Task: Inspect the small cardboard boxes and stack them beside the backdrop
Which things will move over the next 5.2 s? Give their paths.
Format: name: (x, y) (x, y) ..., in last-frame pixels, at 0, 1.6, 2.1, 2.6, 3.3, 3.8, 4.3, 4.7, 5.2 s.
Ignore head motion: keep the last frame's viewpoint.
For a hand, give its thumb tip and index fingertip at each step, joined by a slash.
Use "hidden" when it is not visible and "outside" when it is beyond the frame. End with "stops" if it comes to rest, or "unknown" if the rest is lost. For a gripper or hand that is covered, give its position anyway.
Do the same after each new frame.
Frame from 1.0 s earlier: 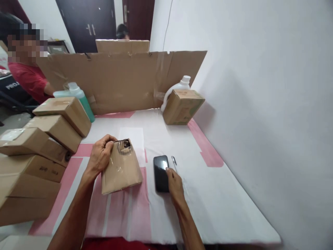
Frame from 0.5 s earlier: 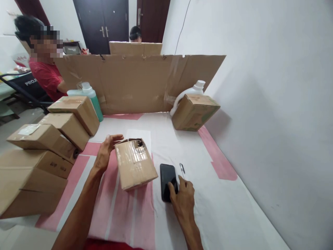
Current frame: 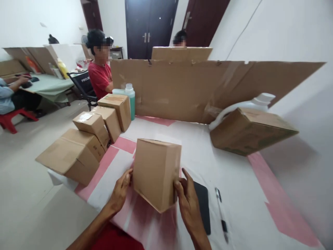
small taped cardboard box with torn corner: (156, 174) (107, 145) stops
cardboard box with green print: (250, 132) (259, 128) (190, 144) (171, 161) (169, 159) (181, 171) (197, 190) (193, 187) (194, 181)
right hand: (176, 179)/(180, 168) (259, 142)/(267, 136) (205, 151)/(200, 143) (189, 158)/(179, 161) unknown

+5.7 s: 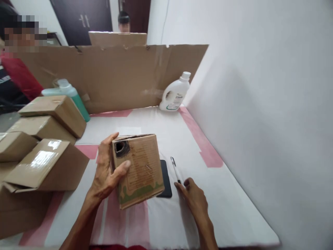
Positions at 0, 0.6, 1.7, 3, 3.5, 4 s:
cardboard box with green print: (138, 170) (132, 178) (135, 174) hidden (131, 176) (126, 162)
black smartphone: (165, 179) (165, 179) (165, 179) (124, 199) (115, 197) (168, 189)
black and clear pen: (177, 173) (177, 166) (174, 169) (177, 171) stops
left hand: (128, 160)/(117, 135) (135, 168)/(122, 140) (122, 165)/(111, 139) unknown
right hand: (179, 181)/(183, 186) (141, 164)/(139, 161) (180, 180)/(179, 183) (138, 181)/(98, 202) (126, 185)/(90, 205) (173, 184)/(167, 184)

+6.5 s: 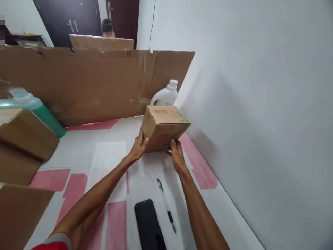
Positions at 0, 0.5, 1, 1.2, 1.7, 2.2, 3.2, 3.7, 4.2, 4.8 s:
small taped cardboard box with torn corner: (22, 215) (22, 215) (22, 215) (22, 215) (55, 197) (94, 182) (85, 214) (77, 230) (75, 228) (84, 233)
cardboard box with green print: (163, 128) (171, 113) (166, 118) stops
black and clear pen: (166, 205) (166, 205) (166, 205) (166, 205) (166, 205) (166, 205) (166, 205) (166, 205) (161, 193) (145, 230)
left hand: (148, 137)/(142, 132) (159, 121)/(152, 118) (89, 229)/(95, 212) outside outside outside/(66, 218) (56, 212)/(61, 193) (66, 216)/(61, 196) (57, 207)/(70, 190) (45, 219)/(66, 188)

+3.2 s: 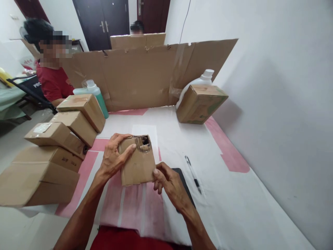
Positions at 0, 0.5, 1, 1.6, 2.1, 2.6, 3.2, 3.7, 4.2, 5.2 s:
small taped cardboard box with torn corner: (138, 161) (135, 167) (133, 166) (140, 169) (141, 170) (139, 168) (136, 169) (139, 170) (131, 172) (134, 155)
black smartphone: (182, 186) (182, 186) (182, 186) (182, 186) (182, 186) (182, 186) (178, 189) (182, 192) (157, 179) (175, 188)
black and clear pen: (193, 174) (193, 174) (191, 166) (191, 160) (180, 162) (190, 150) (188, 170) stops
left hand: (134, 144)/(133, 137) (140, 147)/(136, 137) (137, 140)/(138, 138) (131, 146)/(138, 133) (132, 148)/(140, 135) (131, 147)/(138, 134) (133, 145)/(136, 134) (133, 149)/(139, 141) (133, 152)/(142, 145) (130, 134)/(136, 130)
right hand: (155, 167)/(153, 176) (148, 152)/(145, 142) (191, 169)/(194, 172) (166, 152)/(165, 150) (151, 157)/(150, 156) (188, 161)/(191, 165) (179, 188)/(187, 187) (175, 187)/(176, 184) (171, 165)/(136, 183) (179, 178)/(177, 186)

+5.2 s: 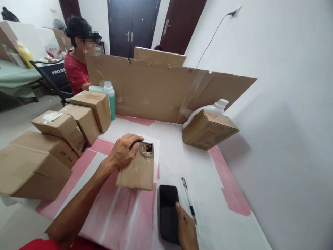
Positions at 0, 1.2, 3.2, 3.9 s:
small taped cardboard box with torn corner: (137, 167) (132, 174) (220, 148) (220, 148)
plain cardboard box with blackened hole: (30, 174) (30, 174) (27, 176) (119, 164)
black smartphone: (170, 213) (178, 223) stops
left hand: (137, 144)/(144, 141) (108, 163)/(112, 153) outside/(7, 168) (122, 209)/(122, 183)
right hand: (176, 203)/(172, 211) (162, 178)/(154, 168) (77, 200)/(76, 194) (145, 168)/(140, 170)

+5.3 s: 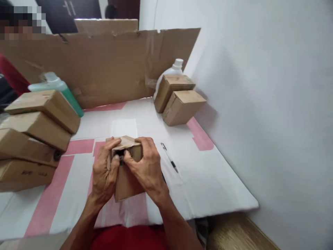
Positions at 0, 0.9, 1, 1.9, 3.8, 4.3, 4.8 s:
plain cardboard box with blackened hole: (127, 170) (133, 159) (132, 159) (131, 163) hidden hidden (109, 153)
black smartphone: (166, 186) (166, 186) (166, 186) (166, 186) (107, 184) (117, 182) (125, 181)
black and clear pen: (170, 158) (183, 148) (191, 146) (189, 124) (152, 162) stops
left hand: (117, 153)/(120, 141) (128, 157)/(119, 131) (127, 157)/(119, 131) (124, 161)/(116, 135) unknown
right hand: (129, 150)/(133, 141) (172, 150)/(174, 156) (175, 145)/(174, 148) (168, 133)/(171, 137) (121, 165)/(92, 193) (130, 165)/(105, 172) (140, 161)/(112, 175)

